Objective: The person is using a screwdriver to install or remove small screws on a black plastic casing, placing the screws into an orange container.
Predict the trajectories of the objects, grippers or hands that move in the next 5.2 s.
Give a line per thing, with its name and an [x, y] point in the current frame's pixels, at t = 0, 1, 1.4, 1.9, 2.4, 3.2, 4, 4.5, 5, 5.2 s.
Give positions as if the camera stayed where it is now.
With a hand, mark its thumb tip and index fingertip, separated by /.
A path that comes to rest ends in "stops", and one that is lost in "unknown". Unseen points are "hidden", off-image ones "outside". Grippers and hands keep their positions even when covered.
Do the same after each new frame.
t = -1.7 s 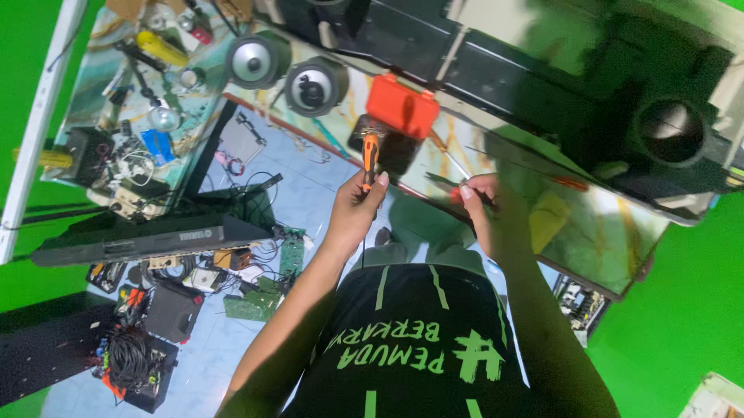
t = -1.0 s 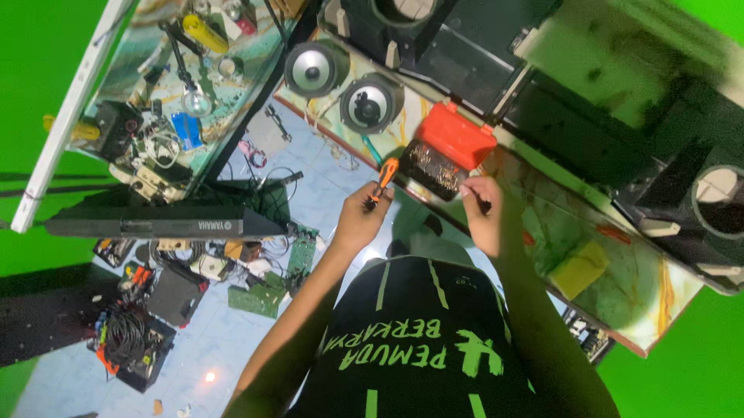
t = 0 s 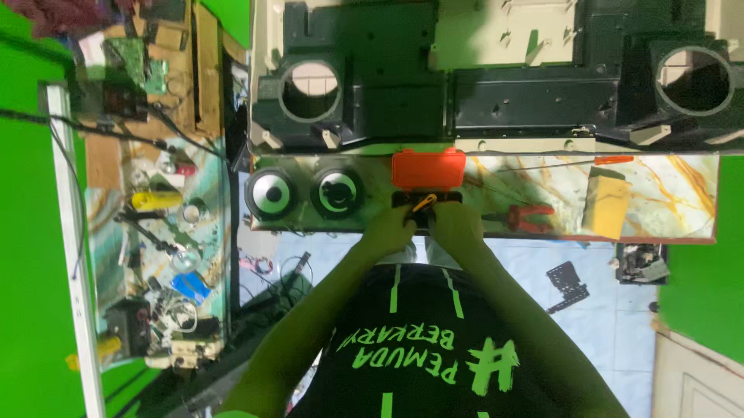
long screwdriver with orange and black handle: [416, 209] [421, 199] [420, 201] [448, 215] [477, 211] [614, 209] [644, 175] [670, 170] outside outside
left hand: [414, 219]/[415, 209] [421, 212]/[422, 205] [423, 212]/[424, 207] [439, 203]/[442, 200] [468, 202]/[473, 208] [603, 196]/[605, 206] [658, 163]/[651, 172] [694, 159]/[689, 162] [608, 127]/[609, 126] [618, 128]/[619, 128]
right hand: [429, 214]/[432, 211] [431, 211]/[437, 208] [443, 208]/[440, 199] [454, 218]/[450, 199] [481, 217]/[479, 209] [617, 219]/[611, 206] [590, 226]/[579, 213] [597, 213]/[589, 196] [651, 154]/[637, 156] [674, 130]/[661, 130]

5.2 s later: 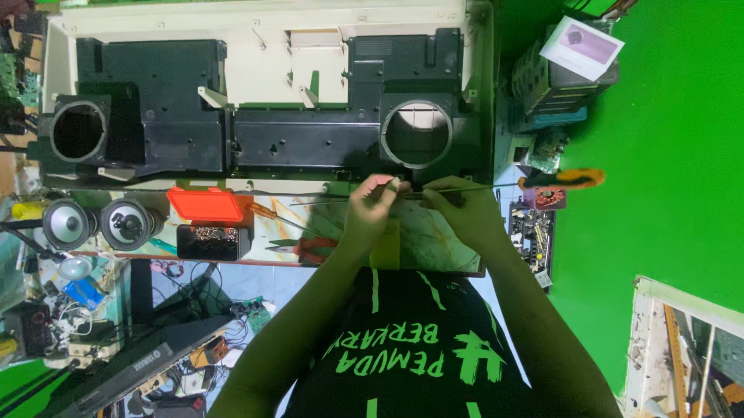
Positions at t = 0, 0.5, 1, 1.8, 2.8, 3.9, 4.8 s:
long screwdriver with orange and black handle: [520, 182] [538, 175] [540, 177] [538, 179] [486, 200] [491, 198] [453, 196]
left hand: [394, 184]/[399, 183] [390, 181]/[400, 181] [401, 180]/[410, 180] [375, 180]/[391, 185] [393, 171]/[391, 167] [397, 177]/[396, 173] [434, 208]/[438, 194]
right hand: [429, 194]/[426, 190] [443, 179]/[441, 174] [443, 181]/[440, 176] [445, 185]/[443, 182] [439, 197]/[435, 187] [445, 193]/[445, 190] [439, 200]/[437, 191]

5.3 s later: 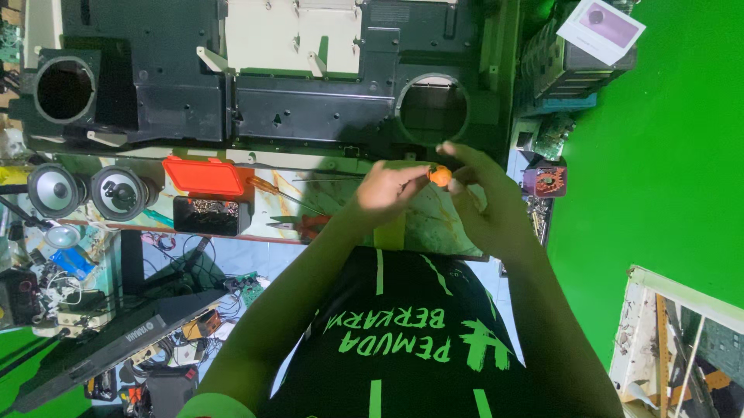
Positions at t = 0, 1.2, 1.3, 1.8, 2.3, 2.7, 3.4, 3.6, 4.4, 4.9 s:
left hand: [418, 185]/[432, 171] [432, 191]/[438, 170] [432, 194]/[440, 175] [425, 189]/[436, 171] [434, 190]/[436, 162] [431, 190]/[432, 166] [424, 190]/[434, 168] [432, 188]/[433, 163] stops
right hand: [455, 185]/[450, 148] [445, 194]/[436, 166] [440, 198]/[437, 173] [438, 191]/[434, 156] [430, 190]/[436, 169] [439, 186]/[432, 165] [439, 182]/[430, 164] [431, 186]/[430, 162] stops

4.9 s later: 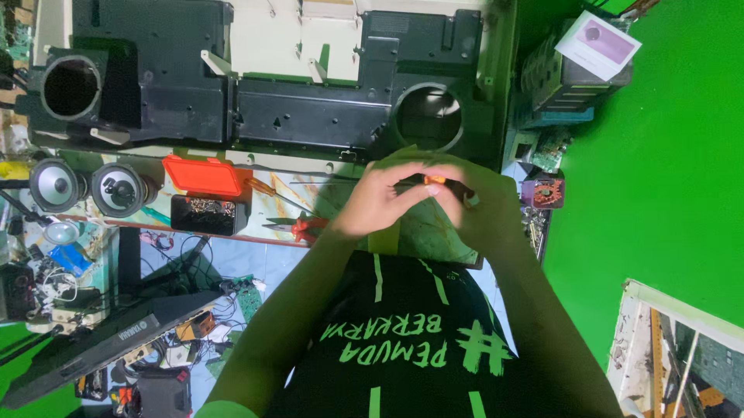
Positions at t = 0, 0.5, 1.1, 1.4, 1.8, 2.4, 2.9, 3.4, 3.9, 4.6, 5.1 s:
long screwdriver with orange and black handle: [435, 180] [432, 176] [439, 173] [448, 174] [441, 175] [434, 174] [432, 171] [442, 172] [442, 183] [432, 176] [381, 141]
left hand: [430, 189]/[427, 165] [430, 188]/[438, 170] [431, 184]/[440, 164] [439, 185]/[446, 163] [433, 183]/[439, 172] [429, 181]/[437, 168] [427, 179]/[437, 164] [434, 180]/[448, 161] [432, 188]/[444, 176] [424, 183]/[433, 165] [385, 144]/[390, 134]
right hand: [430, 188]/[429, 163] [432, 181]/[427, 161] [445, 181]/[432, 160] [441, 179]/[442, 157] [436, 181]/[429, 162] [447, 180]/[426, 163] [435, 172]/[429, 166] [444, 169]/[438, 160] [441, 190]/[436, 170] [429, 181]/[427, 159] [445, 168]/[442, 151]

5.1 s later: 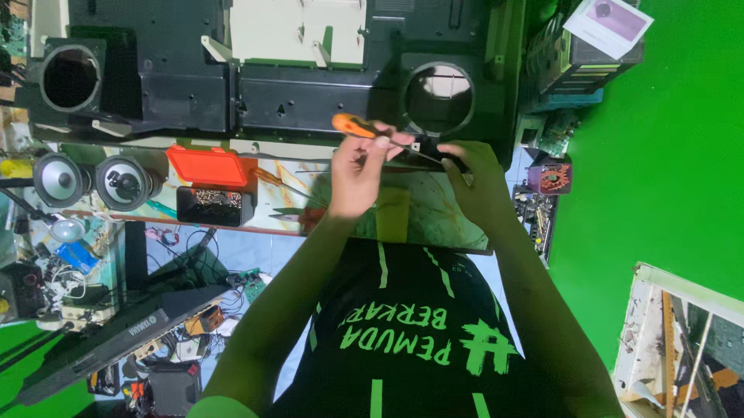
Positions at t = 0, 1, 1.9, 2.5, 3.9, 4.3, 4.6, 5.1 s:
long screwdriver with orange and black handle: [379, 136] [355, 158] [176, 271] [154, 274] [192, 193] [194, 183] stops
left hand: [383, 139]/[388, 129] [364, 172]/[373, 190] [201, 281]/[206, 290] [176, 282]/[181, 297] [180, 207]/[188, 200] [181, 201]/[191, 199] [183, 204]/[191, 199] [181, 202]/[192, 192]
right hand: [445, 162]/[441, 145] [438, 182]/[440, 183] [228, 273]/[231, 266] [197, 266]/[197, 258] [213, 206]/[218, 203] [216, 205]/[222, 208] [218, 202]/[225, 206] [209, 201]/[215, 203]

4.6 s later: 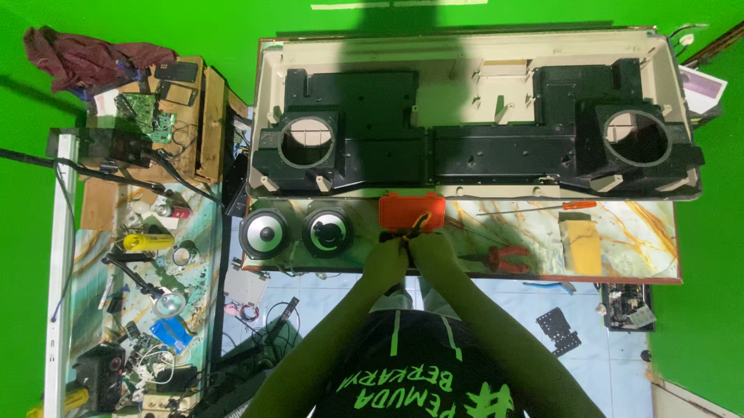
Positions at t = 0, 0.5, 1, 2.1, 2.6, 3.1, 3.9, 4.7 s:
long screwdriver with orange and black handle: [413, 229] [411, 229] [411, 226] [411, 230] [439, 238] [483, 240] [644, 255] [730, 245]
left hand: [404, 248]/[405, 245] [403, 246]/[405, 238] [401, 242]/[403, 240] [409, 242]/[405, 245] [420, 243]/[424, 240] [454, 247]/[460, 254] [594, 273]/[589, 268] [625, 239]/[619, 236]
right hand: [416, 250]/[420, 254] [417, 247]/[419, 250] [416, 247]/[417, 249] [421, 250]/[415, 242] [435, 256]/[440, 238] [475, 260]/[470, 253] [605, 274]/[595, 271] [622, 253]/[623, 246]

